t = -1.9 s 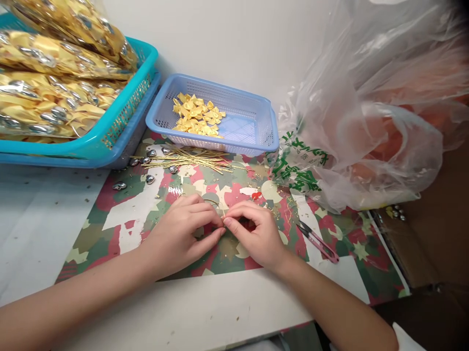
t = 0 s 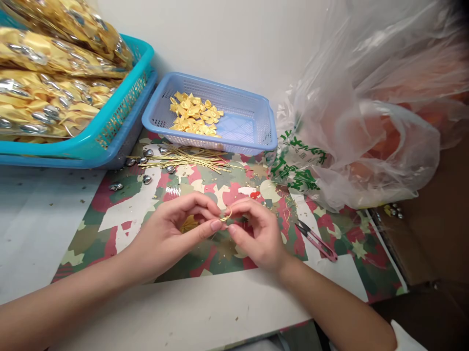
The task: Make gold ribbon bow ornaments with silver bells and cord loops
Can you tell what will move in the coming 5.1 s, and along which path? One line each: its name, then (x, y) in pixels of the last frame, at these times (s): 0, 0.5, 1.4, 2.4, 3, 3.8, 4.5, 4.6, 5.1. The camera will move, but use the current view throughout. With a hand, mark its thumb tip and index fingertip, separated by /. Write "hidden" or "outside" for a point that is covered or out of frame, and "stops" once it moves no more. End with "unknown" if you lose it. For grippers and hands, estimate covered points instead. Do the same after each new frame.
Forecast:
gold ribbon bow: (190, 225) (188, 226) (184, 229) (183, 227) (182, 223) (182, 216) (180, 221) (180, 221) (182, 227)
thin gold cord loop: (226, 217) (225, 216) (223, 221) (205, 230) (216, 224) (223, 218) (218, 218) (218, 217) (225, 220)
left hand: (221, 220)/(221, 218) (213, 217)/(222, 214) (216, 226)/(232, 219) (208, 206)/(208, 232) (210, 221)/(215, 224) (216, 214)/(219, 224) (212, 212)/(212, 224) (212, 213)/(212, 224) (216, 221)/(221, 228)
right hand: (231, 229)/(229, 223) (218, 227)/(218, 240) (228, 240)/(238, 256) (223, 247)/(235, 262) (232, 232)/(241, 250) (230, 236)/(241, 254) (217, 248)/(232, 263) (218, 248)/(230, 265) (226, 222)/(224, 225)

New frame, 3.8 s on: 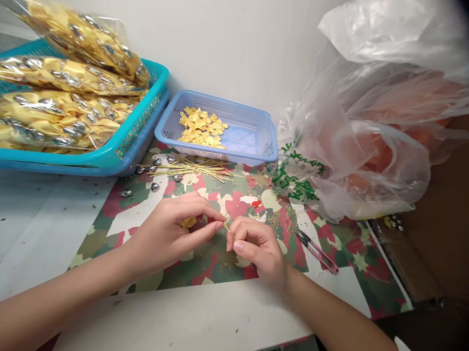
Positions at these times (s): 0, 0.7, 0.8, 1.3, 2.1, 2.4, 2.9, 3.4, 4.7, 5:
gold ribbon bow: (188, 223) (187, 228) (187, 228) (189, 234) (195, 247) (214, 232) (211, 234) (208, 240) (195, 236) (193, 234)
thin gold cord loop: (226, 226) (222, 226) (222, 225) (229, 228) (226, 203) (226, 213) (225, 208) (221, 212) (203, 206) (203, 208)
left hand: (220, 222)/(223, 232) (217, 220)/(216, 231) (217, 221)/(216, 232) (220, 228)/(224, 236) (221, 207)/(219, 220) (226, 209)/(221, 223) (227, 218)/(217, 230) (208, 212)/(209, 221) (212, 199)/(205, 213) (214, 200)/(210, 215)
right hand: (233, 243)/(244, 262) (221, 255)/(234, 271) (221, 255)/(233, 273) (230, 230)/(228, 232) (220, 186)/(229, 191) (222, 186)/(230, 188) (229, 183)/(239, 176) (232, 190)/(236, 185) (213, 214)/(205, 219) (216, 208)/(210, 220)

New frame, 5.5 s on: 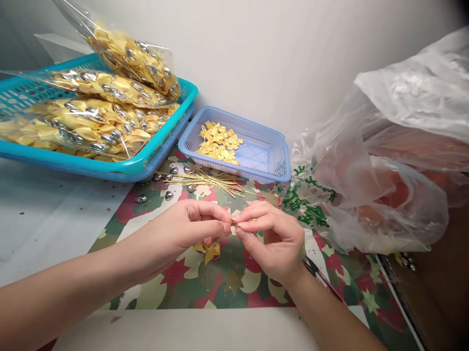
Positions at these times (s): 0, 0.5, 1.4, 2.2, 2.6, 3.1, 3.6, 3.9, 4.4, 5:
thin gold cord loop: (232, 223) (231, 224) (235, 226) (234, 231) (232, 231) (234, 231) (232, 230) (232, 230) (231, 227) (224, 242)
left hand: (230, 229)/(230, 238) (236, 228)/(230, 231) (238, 233)/(238, 225) (240, 242)/(242, 230) (237, 243)/(240, 229) (240, 239)/(239, 225) (239, 239)/(239, 225) (234, 240)/(236, 223) (233, 242)/(229, 222) (238, 234)/(242, 233)
right hand: (237, 228)/(239, 238) (239, 226)/(240, 234) (239, 230)/(241, 237) (244, 228)/(235, 233) (243, 229)/(230, 236) (244, 227)/(236, 230) (243, 229)/(235, 234) (241, 228)/(232, 236) (238, 226)/(232, 231) (239, 225)/(234, 229)

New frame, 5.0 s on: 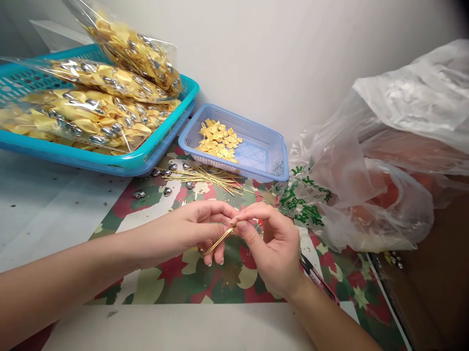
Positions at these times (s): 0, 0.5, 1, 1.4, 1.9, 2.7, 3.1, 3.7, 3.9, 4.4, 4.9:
gold ribbon bow: (205, 249) (203, 254) (210, 251) (212, 252) (214, 253) (214, 254) (212, 253) (214, 253) (216, 256) (232, 245) (233, 243)
thin gold cord loop: (224, 237) (228, 234) (232, 225) (234, 225) (234, 228) (234, 226) (233, 216) (229, 219) (220, 219) (233, 217) (233, 221)
left hand: (238, 230)/(241, 229) (238, 228)/(228, 238) (232, 221)/(231, 234) (234, 220)/(227, 236) (239, 229)/(231, 241) (238, 228)/(227, 244) (235, 217)/(227, 236) (230, 226)/(228, 252) (230, 227)/(225, 265) (221, 211)/(222, 231) (227, 212)/(220, 227)
right hand: (239, 221)/(234, 224) (241, 220)/(236, 223) (242, 220)/(237, 225) (244, 220)/(237, 228) (243, 222)/(235, 231) (237, 225)/(239, 233) (233, 229)/(240, 214) (232, 215)/(225, 211) (226, 221)/(222, 220) (239, 212)/(241, 224) (237, 216)/(241, 229)

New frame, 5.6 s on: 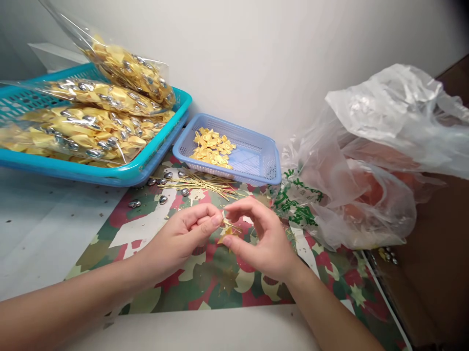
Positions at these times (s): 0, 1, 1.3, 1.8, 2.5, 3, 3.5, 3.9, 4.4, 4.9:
thin gold cord loop: (228, 223) (225, 230) (225, 228) (225, 227) (223, 228) (226, 228) (227, 229) (228, 231) (229, 233) (228, 234)
left hand: (224, 216)/(216, 233) (228, 223)/(218, 241) (223, 220)/(217, 237) (221, 221)/(218, 241) (222, 227)/(217, 242) (222, 223)/(215, 237) (223, 218)/(210, 235) (222, 218)/(210, 234) (224, 220)/(218, 235) (220, 237)/(203, 236)
right hand: (221, 238)/(222, 219) (227, 231)/(226, 240) (230, 229)/(228, 237) (229, 229)/(230, 236) (225, 232)/(228, 238) (217, 244)/(225, 229) (228, 268)/(227, 227) (225, 260)/(227, 229) (225, 266)/(232, 237) (222, 282)/(232, 239)

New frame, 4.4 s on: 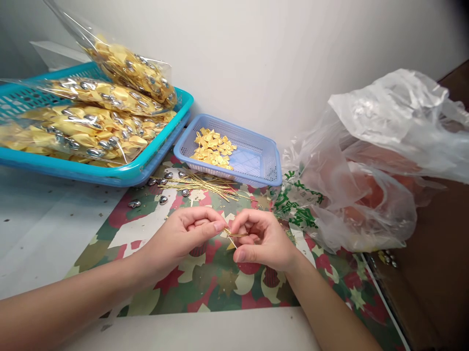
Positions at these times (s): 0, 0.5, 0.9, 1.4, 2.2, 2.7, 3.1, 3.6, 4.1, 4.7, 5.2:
gold ribbon bow: (232, 244) (235, 244) (239, 242) (241, 242) hidden hidden hidden hidden hidden hidden hidden
left hand: (225, 221)/(219, 236) (221, 239)/(204, 238) (215, 236)/(214, 250) (206, 228)/(208, 234) (229, 227)/(218, 238) (231, 228)/(220, 241) (229, 222)/(216, 239) (221, 235)/(226, 243) (220, 235)/(206, 258) (214, 214)/(164, 221) (213, 202)/(177, 221)
right hand: (226, 268)/(233, 238) (224, 284)/(233, 241) (215, 279)/(233, 246) (215, 271)/(236, 250) (216, 279)/(234, 253) (231, 240)/(237, 256) (235, 239)/(244, 256) (234, 243)/(241, 259) (232, 245)/(248, 258) (238, 245)/(254, 259) (237, 241)/(250, 257)

